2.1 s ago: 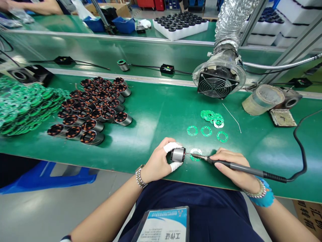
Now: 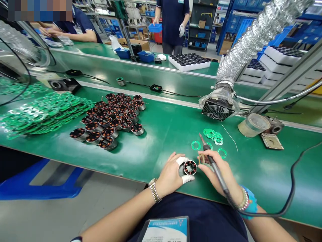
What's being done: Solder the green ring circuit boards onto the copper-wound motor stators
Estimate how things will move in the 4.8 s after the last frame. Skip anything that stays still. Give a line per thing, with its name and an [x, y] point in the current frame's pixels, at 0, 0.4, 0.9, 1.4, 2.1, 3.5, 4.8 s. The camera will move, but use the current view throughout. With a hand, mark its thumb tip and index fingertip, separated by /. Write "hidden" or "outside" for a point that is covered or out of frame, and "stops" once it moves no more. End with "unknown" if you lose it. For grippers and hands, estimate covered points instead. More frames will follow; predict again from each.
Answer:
soldering iron: [214, 165] [200, 164] [203, 166] [209, 166] [207, 165] [207, 171] [221, 179]
green ring circuit board: [202, 161] [191, 168] [190, 169] [187, 169] [187, 170] [191, 167] [192, 168]
left hand: [194, 179]/[191, 163] [193, 177]/[189, 163] [188, 177]/[192, 169] [185, 177]/[189, 169] [185, 177]/[190, 170] [190, 166]/[188, 167] [188, 164]/[186, 166]
right hand: [200, 167]/[201, 155] [190, 179]/[188, 161] [193, 179]/[191, 160] [198, 167]/[197, 155] [200, 169]/[197, 154] [195, 172]/[193, 160] [211, 177]/[204, 171]

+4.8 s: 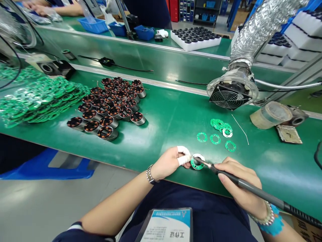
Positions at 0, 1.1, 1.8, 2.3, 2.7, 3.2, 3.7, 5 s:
soldering iron: [234, 179] [230, 170] [215, 170] [204, 169] [237, 180] [236, 179] [234, 182] [215, 170]
left hand: [194, 159]/[192, 160] [194, 158]/[191, 159] [197, 168]/[193, 167] [196, 166]/[191, 167] [193, 164]/[189, 166] [191, 165]/[189, 165] [191, 165]/[189, 165] [197, 166]/[197, 168]
right hand: [221, 175]/[214, 169] [216, 168]/[211, 161] [201, 169]/[199, 157] [197, 165]/[190, 161] [223, 177]/[217, 166] [221, 174]/[214, 169] [219, 177]/[212, 173] [201, 171]/[203, 158]

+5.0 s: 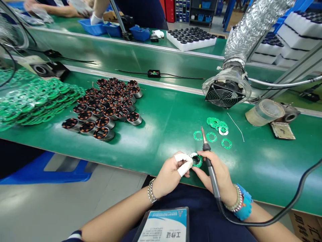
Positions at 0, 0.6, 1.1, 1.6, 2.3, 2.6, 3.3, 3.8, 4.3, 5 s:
soldering iron: [210, 167] [221, 174] [233, 184] [232, 184] [294, 146] [283, 144] [210, 161] stops
left hand: [193, 163]/[193, 166] [189, 163]/[188, 166] [190, 165]/[187, 166] [190, 165]/[187, 166] [190, 165]/[187, 168] [192, 169]/[187, 168] [191, 165]/[189, 163] [183, 166]/[186, 162] [185, 160]/[184, 163] [188, 160]/[185, 164]
right hand: [197, 168]/[199, 155] [209, 169]/[205, 166] [217, 178]/[209, 175] [217, 178]/[208, 175] [277, 136]/[277, 128] [269, 130]/[268, 124] [197, 164]/[198, 153] [196, 164]/[196, 154] stops

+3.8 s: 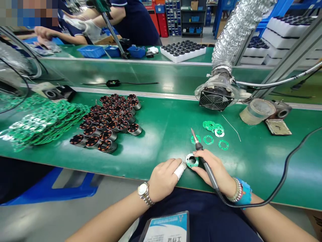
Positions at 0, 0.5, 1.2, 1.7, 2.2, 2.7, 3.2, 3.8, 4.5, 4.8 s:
left hand: [181, 170]/[184, 166] [183, 165]/[183, 168] [186, 164]/[184, 168] [191, 163]/[184, 160] [184, 160]/[185, 163] [181, 164]/[184, 161] [186, 160]/[183, 166] [190, 158]/[184, 159] [188, 159]/[186, 166] [186, 163]/[187, 159]

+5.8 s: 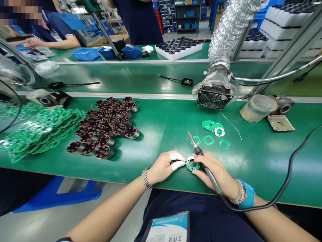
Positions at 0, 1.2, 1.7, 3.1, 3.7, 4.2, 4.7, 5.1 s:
soldering iron: [205, 167] [242, 151] [242, 143] [212, 174] [208, 175] [234, 172] stops
copper-wound motor stator: [193, 165] [192, 145] [184, 78] [153, 96] stops
green ring circuit board: [193, 163] [192, 143] [184, 76] [153, 92] stops
copper-wound motor stator: [132, 133] [132, 133] hidden [182, 170] [185, 178] [184, 169] stops
green ring circuit board: [224, 145] [224, 145] [224, 145] [202, 168] [199, 171] [201, 165] stops
left hand: [185, 163]/[185, 166] [195, 157]/[192, 145] [183, 90]/[177, 85] [185, 179]/[184, 161] [184, 183]/[191, 170] [180, 176]/[192, 163] stops
right hand: [195, 171]/[193, 164] [227, 151]/[230, 139] [230, 144]/[234, 133] [202, 175]/[198, 165] [201, 173]/[196, 166] [223, 172]/[218, 166] [221, 172]/[216, 168] [221, 172]/[215, 168]

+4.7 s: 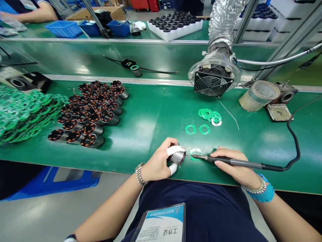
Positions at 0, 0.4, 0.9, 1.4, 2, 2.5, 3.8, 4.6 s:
soldering iron: [227, 161] [227, 161] [228, 161] [228, 161] [229, 161] [265, 138] [222, 154] [195, 153]
green ring circuit board: [195, 154] [195, 154] [195, 154] [195, 154] [195, 154] [195, 154] [201, 153] [186, 155]
left hand: [173, 164]/[185, 151] [173, 163]/[186, 151] [173, 164]/[185, 152] [173, 164]/[185, 152] [172, 164]/[185, 152] [173, 164]/[185, 154] [190, 167]/[186, 148] [187, 165]/[180, 149]
right hand: [216, 161]/[210, 157] [216, 161]/[210, 157] [215, 161]/[210, 158] [215, 162]/[210, 159] [217, 161]/[212, 158] [252, 133]/[251, 126] [203, 158]/[205, 144] [183, 167]/[179, 150]

